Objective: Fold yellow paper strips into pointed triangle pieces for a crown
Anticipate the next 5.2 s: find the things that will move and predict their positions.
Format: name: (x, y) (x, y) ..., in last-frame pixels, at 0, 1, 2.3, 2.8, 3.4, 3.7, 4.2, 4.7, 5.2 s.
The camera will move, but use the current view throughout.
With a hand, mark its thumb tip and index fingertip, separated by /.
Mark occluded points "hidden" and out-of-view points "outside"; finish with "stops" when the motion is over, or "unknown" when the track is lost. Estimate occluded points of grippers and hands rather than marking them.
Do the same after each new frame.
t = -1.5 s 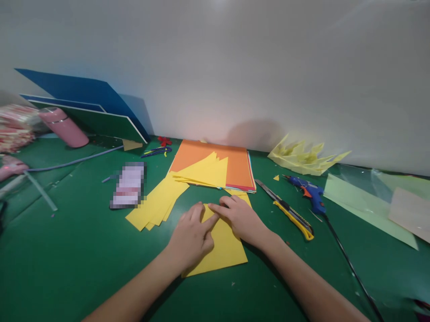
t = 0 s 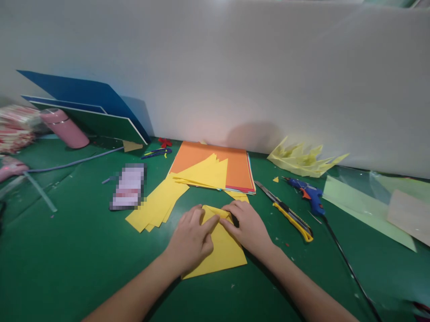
left hand: (202, 232)/(216, 219) (194, 214)/(199, 208) (193, 214)/(200, 218) (193, 219)/(203, 223) (191, 221)/(203, 225) (191, 221)/(200, 227) (191, 226)/(201, 224) (198, 220)/(201, 219) (189, 219)/(183, 230)
right hand: (222, 217)/(220, 214) (220, 225)/(212, 219) (224, 229)/(210, 210) stops

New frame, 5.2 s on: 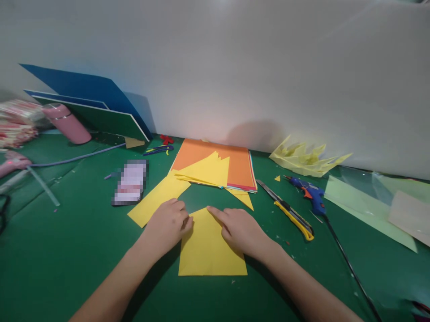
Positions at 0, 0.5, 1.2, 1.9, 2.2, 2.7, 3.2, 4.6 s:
left hand: (190, 216)/(184, 226) (192, 221)/(199, 223) (205, 222)/(206, 226) (209, 225)/(206, 229) (205, 221)/(210, 219) (205, 218)/(212, 217) (201, 220)/(210, 218) (200, 220)/(212, 213)
right hand: (225, 224)/(208, 208) (226, 222)/(214, 205) (215, 225)/(215, 214) (222, 219)/(218, 214) (224, 216)/(217, 216) (224, 217)/(219, 217) (224, 216)/(217, 214) (222, 216)/(219, 218)

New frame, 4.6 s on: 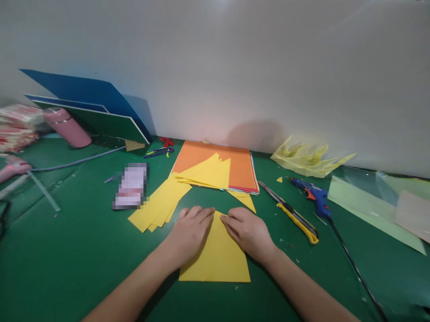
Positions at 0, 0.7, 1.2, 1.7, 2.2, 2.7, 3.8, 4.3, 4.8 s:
yellow paper sheet: (215, 245) (215, 246) (216, 245) (215, 245) (216, 246) (215, 246) (215, 246) (214, 245) (225, 226)
left hand: (202, 224)/(214, 216) (202, 231)/(216, 214) (201, 229)/(212, 212) (201, 228)/(214, 214) (201, 228)/(217, 215) (200, 228)/(215, 213) (201, 228)/(217, 217) (202, 228)/(215, 223) (208, 231)/(206, 236)
right hand: (224, 220)/(221, 221) (224, 220)/(221, 221) (224, 220)/(221, 221) (224, 221)/(222, 221) (224, 219)/(221, 222) (226, 220)/(218, 219) (229, 219)/(227, 212) (220, 233)/(215, 225) (211, 243)/(202, 225)

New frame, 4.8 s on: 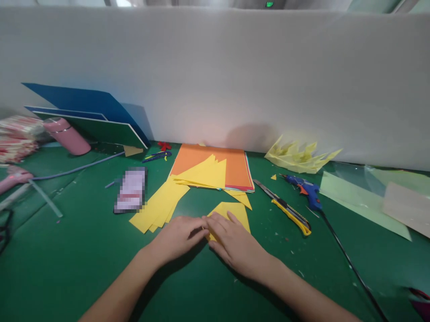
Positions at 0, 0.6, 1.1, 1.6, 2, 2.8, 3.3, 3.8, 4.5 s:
yellow paper sheet: (223, 224) (213, 232) (215, 228) (218, 230) (214, 233) stops
left hand: (207, 229)/(206, 235) (209, 254)/(206, 250) (218, 253)/(228, 252) (218, 252)/(219, 236) (220, 254)/(216, 217) (221, 254)/(218, 217) (222, 253)/(218, 217) (223, 254)/(220, 217) (221, 255)/(215, 233)
right hand: (210, 241)/(201, 224) (220, 250)/(214, 254) (228, 230)/(231, 205) (236, 214)/(235, 195) (228, 225)/(220, 225) (224, 235)/(214, 226) stops

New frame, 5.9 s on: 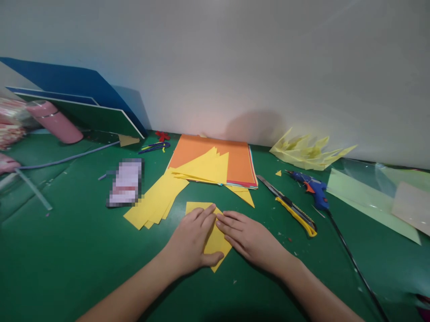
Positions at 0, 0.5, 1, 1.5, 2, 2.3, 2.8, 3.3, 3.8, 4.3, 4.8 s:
left hand: (219, 253)/(220, 219) (219, 253)/(220, 219) (217, 254)/(213, 233) (218, 254)/(212, 235) (219, 254)/(216, 231) (219, 254)/(218, 230) (219, 254)/(217, 230) (218, 253)/(216, 230) (219, 253)/(216, 230) (193, 212)/(186, 196) (198, 220)/(206, 220)
right hand: (225, 235)/(213, 224) (226, 236)/(212, 224) (225, 238)/(214, 229) (226, 231)/(216, 229) (228, 219)/(218, 218) (240, 226)/(233, 233) (246, 227)/(244, 237) (226, 221)/(218, 213) (220, 219)/(213, 209) (218, 226)/(210, 220) (216, 228)/(213, 227)

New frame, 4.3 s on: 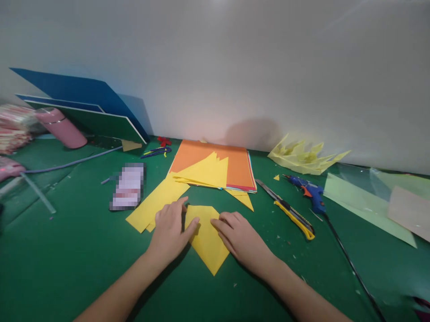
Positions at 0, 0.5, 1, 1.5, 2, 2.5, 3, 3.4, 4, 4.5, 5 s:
left hand: (194, 216)/(187, 200) (199, 224)/(207, 224) (212, 243)/(211, 235) (210, 243)/(214, 228) (211, 243)/(214, 230) (209, 242)/(213, 230) (206, 243)/(211, 230) (199, 229)/(202, 228) (181, 222)/(194, 234) (180, 219)/(186, 234) (190, 225)/(199, 226)
right hand: (219, 230)/(210, 223) (217, 231)/(214, 231) (218, 231)/(214, 230) (219, 234)/(214, 232) (218, 235)/(216, 236) (219, 238)/(213, 235) stops

